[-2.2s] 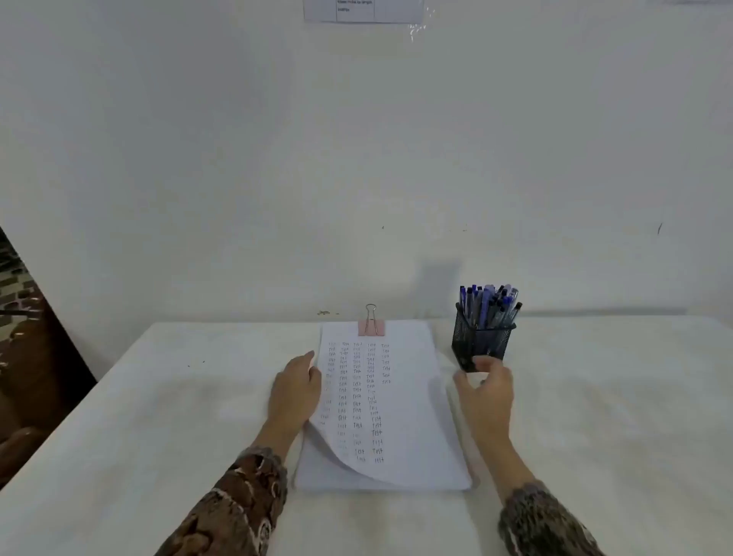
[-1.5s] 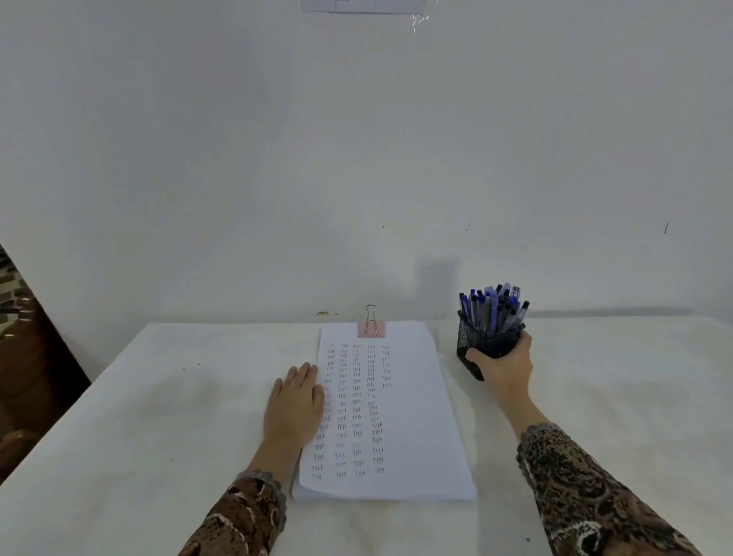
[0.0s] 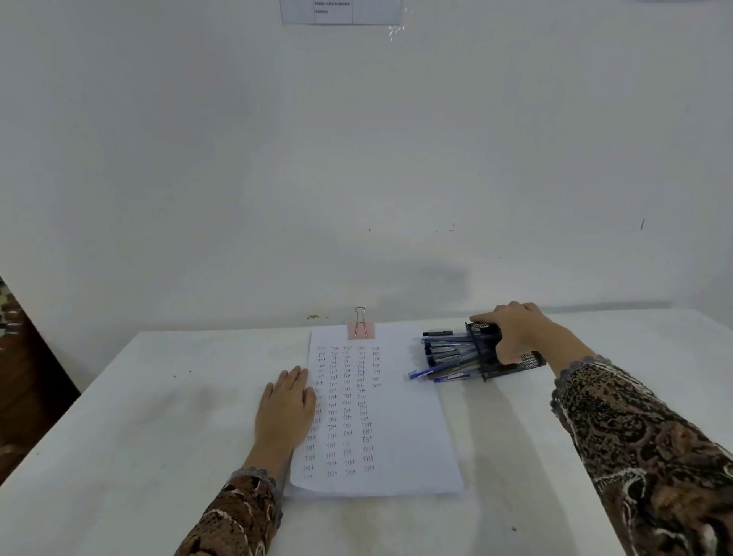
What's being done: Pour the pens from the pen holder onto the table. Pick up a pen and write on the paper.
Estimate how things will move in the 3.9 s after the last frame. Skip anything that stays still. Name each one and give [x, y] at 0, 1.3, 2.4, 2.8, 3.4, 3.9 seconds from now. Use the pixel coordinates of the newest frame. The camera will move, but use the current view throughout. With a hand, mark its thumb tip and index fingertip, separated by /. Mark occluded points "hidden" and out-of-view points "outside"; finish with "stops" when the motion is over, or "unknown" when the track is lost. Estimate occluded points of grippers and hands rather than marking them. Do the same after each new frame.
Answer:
black mesh pen holder: [504, 349] [552, 348] [545, 346] stops
bunch of blue and black pens: [455, 354] [472, 367] stops
blue ballpoint pen: hidden [451, 403] [448, 406] [476, 393] [463, 362] [416, 366]
right hand: [514, 358]/[471, 317] [554, 363]/[564, 317] [435, 421]/[424, 407] [457, 394]/[450, 389] [481, 327]/[459, 322] [390, 373]/[406, 366]

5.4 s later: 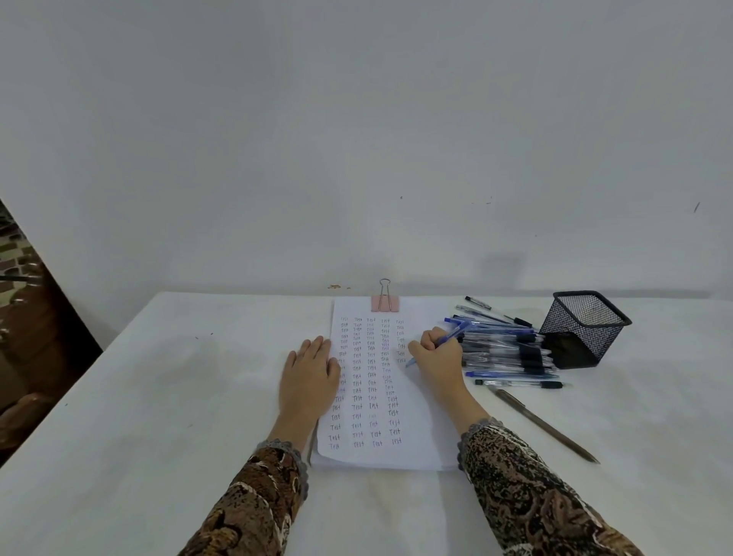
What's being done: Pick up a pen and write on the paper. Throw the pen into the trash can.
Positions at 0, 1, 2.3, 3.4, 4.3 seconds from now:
blue ballpoint pen: [439, 343] [437, 344] [500, 494] outside hidden
left hand: [330, 354]/[325, 332] [331, 354]/[326, 332] [388, 494]/[395, 453] outside outside
right hand: [416, 351]/[436, 349] [416, 350]/[435, 349] [460, 471]/[466, 484] outside outside

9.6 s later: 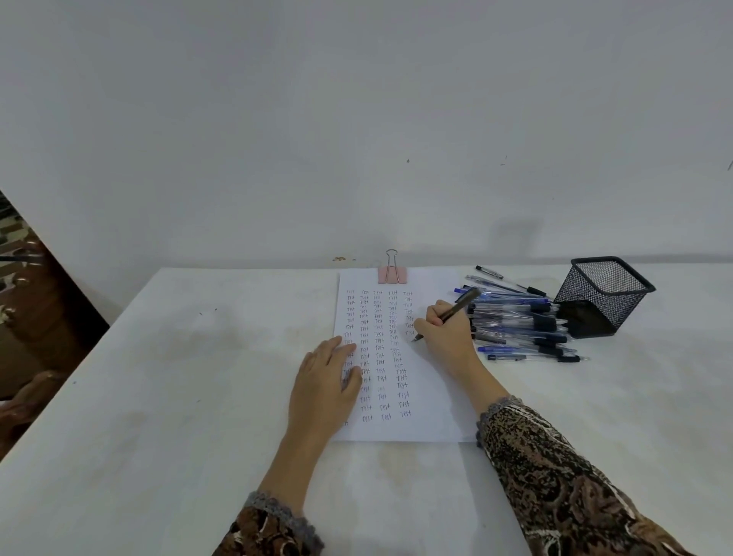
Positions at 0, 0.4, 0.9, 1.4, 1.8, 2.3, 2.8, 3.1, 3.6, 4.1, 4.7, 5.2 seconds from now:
dark brown pen: [447, 314] [451, 314] [464, 314] [463, 330] [462, 338] [461, 336] [446, 350] [463, 375] outside outside outside hidden
left hand: [354, 364]/[350, 339] [354, 364]/[350, 340] [354, 363]/[350, 339] [354, 364]/[351, 339] [354, 365]/[350, 340] [354, 364]/[351, 339] [354, 363]/[356, 345] [366, 386]/[370, 364] [494, 536]/[496, 493] outside outside outside
right hand: [420, 327]/[441, 327] [423, 326]/[443, 325] [431, 310]/[452, 325] [486, 313]/[471, 306] [484, 317]/[471, 311] [485, 314]/[467, 304] [443, 320]/[436, 311] [449, 345]/[444, 335] [560, 506]/[557, 494] outside outside outside

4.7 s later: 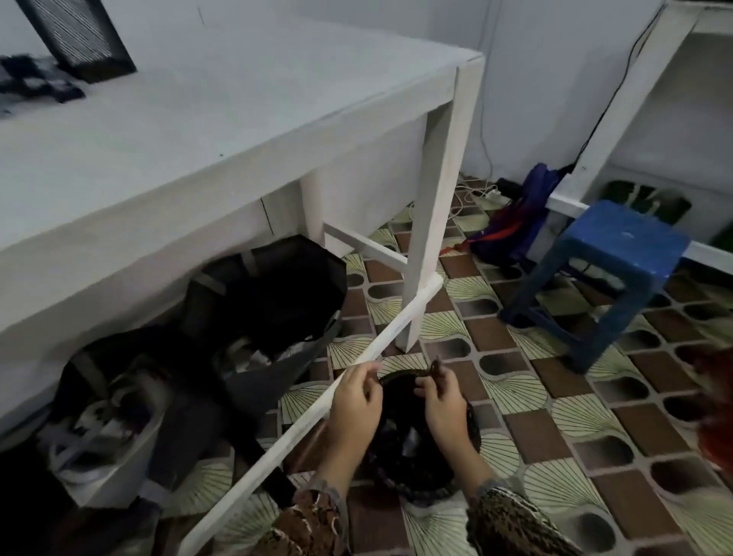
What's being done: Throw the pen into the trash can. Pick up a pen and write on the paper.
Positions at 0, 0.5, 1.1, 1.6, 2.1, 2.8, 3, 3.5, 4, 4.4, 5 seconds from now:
left hand: [373, 378]/[382, 364] [379, 408]/[386, 399] [336, 321]/[342, 303] [104, 113]/[98, 52] outside outside outside outside outside outside outside
right hand: [426, 377]/[427, 368] [417, 427]/[423, 416] [369, 310]/[367, 297] [140, 97]/[113, 50] outside outside outside outside outside outside outside

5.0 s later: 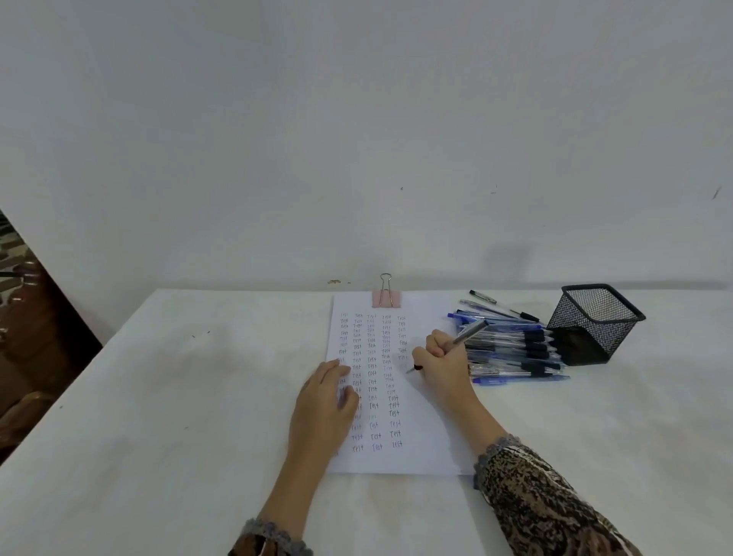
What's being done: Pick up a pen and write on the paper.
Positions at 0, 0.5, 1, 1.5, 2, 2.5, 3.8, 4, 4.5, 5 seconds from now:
clear pen with black grip: [448, 345] [437, 346] [441, 346] [444, 346] [448, 342] [476, 378] [562, 484] [566, 495] stops
right hand: [416, 359]/[441, 351] [409, 361]/[430, 359] [412, 359]/[434, 358] [416, 360]/[437, 360] [461, 315]/[436, 335] [481, 348]/[462, 350] [550, 457]/[564, 447] [563, 468]/[559, 462] [507, 369]/[503, 349] [501, 359]/[507, 342]

